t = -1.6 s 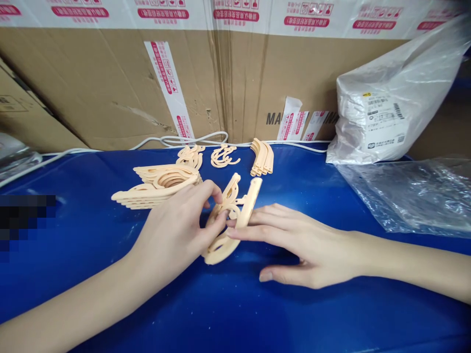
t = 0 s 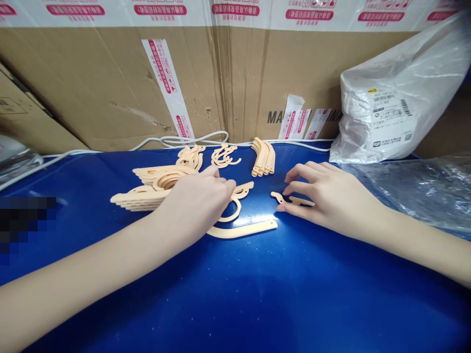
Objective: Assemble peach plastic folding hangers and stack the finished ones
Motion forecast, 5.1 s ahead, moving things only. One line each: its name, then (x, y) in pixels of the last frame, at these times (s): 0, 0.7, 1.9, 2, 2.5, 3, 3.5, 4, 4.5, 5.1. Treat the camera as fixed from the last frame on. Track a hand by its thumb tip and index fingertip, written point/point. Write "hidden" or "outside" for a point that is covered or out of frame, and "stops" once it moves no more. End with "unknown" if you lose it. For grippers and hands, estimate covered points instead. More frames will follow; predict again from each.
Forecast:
small peach plastic hanger hook: (291, 200) (295, 186) (286, 206) (286, 206) (284, 208) (286, 207) (289, 207) (286, 208) stops
left hand: (222, 194)/(218, 202) (257, 227)/(252, 227) (261, 219)/(263, 217) (261, 220)/(265, 216) (259, 221)/(265, 214) (261, 222)/(264, 217) (263, 222)/(270, 210) (262, 224)/(263, 219) (262, 224)/(265, 218) (261, 224)/(266, 217)
right hand: (281, 206)/(288, 199) (294, 187)/(295, 195) (281, 214)/(277, 210) (281, 215)/(278, 210) (280, 215)/(282, 211) (279, 217)/(281, 207) (280, 214)/(284, 223) (279, 217)/(285, 221) (279, 217)/(288, 218) (278, 216)/(288, 214)

